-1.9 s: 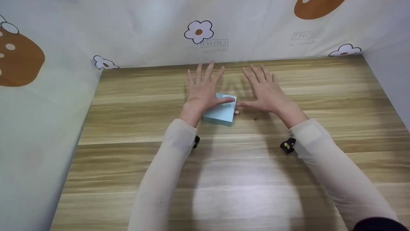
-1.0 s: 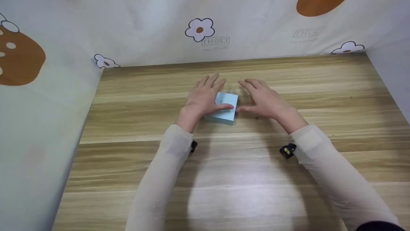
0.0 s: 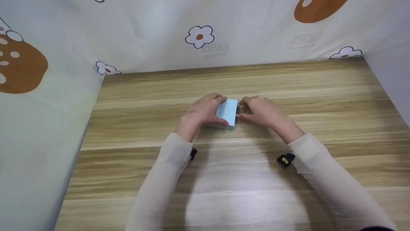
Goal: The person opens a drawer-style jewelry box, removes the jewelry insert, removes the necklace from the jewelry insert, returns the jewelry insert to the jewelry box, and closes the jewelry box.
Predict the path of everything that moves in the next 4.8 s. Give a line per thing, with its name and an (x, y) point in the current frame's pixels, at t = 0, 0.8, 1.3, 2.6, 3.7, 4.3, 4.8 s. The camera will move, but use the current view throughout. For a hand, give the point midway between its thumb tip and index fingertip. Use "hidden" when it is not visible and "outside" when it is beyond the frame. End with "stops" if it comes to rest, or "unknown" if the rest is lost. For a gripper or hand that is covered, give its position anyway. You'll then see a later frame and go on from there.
right hand: (236, 112) (238, 114) (238, 114) (240, 116) (241, 116) stops

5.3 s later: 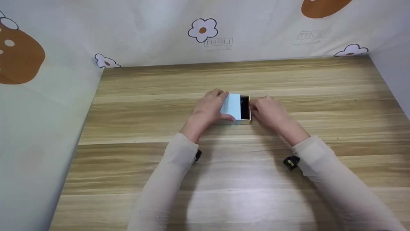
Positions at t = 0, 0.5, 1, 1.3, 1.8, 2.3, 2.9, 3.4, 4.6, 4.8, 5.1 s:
right hand: (250, 113) (253, 114) (256, 115) (256, 115) (257, 115) (258, 115) (260, 115) (261, 114) (265, 113) stops

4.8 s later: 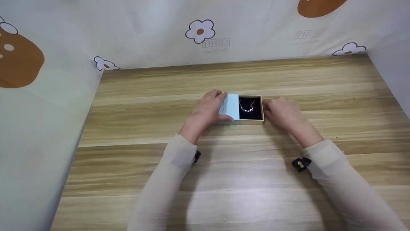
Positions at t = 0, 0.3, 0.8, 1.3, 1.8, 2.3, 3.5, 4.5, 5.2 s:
right hand: (264, 113) (263, 112) (263, 107) (260, 104) (253, 105) (249, 106) (244, 110) stops

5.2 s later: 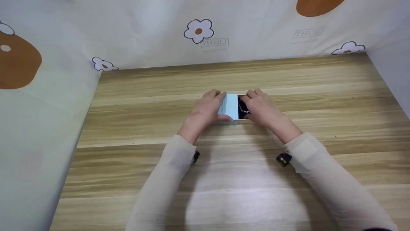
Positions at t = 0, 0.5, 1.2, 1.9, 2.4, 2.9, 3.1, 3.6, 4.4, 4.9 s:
black foam jewelry insert: (244, 108) (244, 108) (244, 108) (246, 107) (248, 106) (249, 106) (249, 107) (250, 106) (251, 106) (251, 103)
silver necklace: (245, 111) (245, 111) (244, 113) (244, 113) (246, 113) (246, 113) (246, 113) (247, 112) (249, 107) (250, 103)
right hand: (241, 110) (241, 109) (240, 109) (240, 108) (242, 106) (242, 106) (243, 107) (245, 106) (249, 101) (252, 95)

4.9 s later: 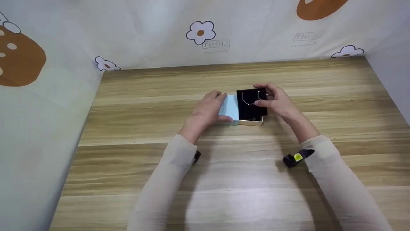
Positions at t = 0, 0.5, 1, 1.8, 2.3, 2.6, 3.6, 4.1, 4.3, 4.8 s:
light blue drawer-style jewelry box: (233, 108) (238, 121) stops
black foam jewelry insert: (252, 103) (250, 93) (238, 88) (233, 84) (235, 88) (233, 90) (230, 94) (228, 97) (228, 100) (231, 105)
silver necklace: (250, 104) (249, 95) (240, 91) (240, 91) (241, 98) (240, 99) (248, 92) (248, 88) (248, 85) (250, 82)
left hand: (227, 109) (233, 108) (241, 103) (233, 99) (236, 103) (230, 100) (225, 103) (226, 103) (226, 103) (228, 108)
right hand: (252, 96) (254, 86) (245, 81) (245, 85) (241, 94) (241, 98) (246, 86) (246, 83) (245, 81) (247, 78)

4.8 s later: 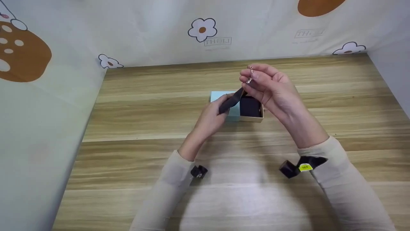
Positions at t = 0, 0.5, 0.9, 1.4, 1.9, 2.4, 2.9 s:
black foam jewelry insert: (232, 101) (235, 102) (235, 102) (236, 104) (236, 106) (238, 109) (238, 110)
silver necklace: (250, 77) (250, 70) (251, 71) (254, 69) (257, 64) (266, 56) (277, 49)
left hand: (229, 104) (230, 107) (229, 108) (230, 110) (231, 112) (231, 116) (231, 116)
right hand: (248, 73) (254, 64) (254, 64) (257, 63) (262, 58) (273, 51) (286, 44)

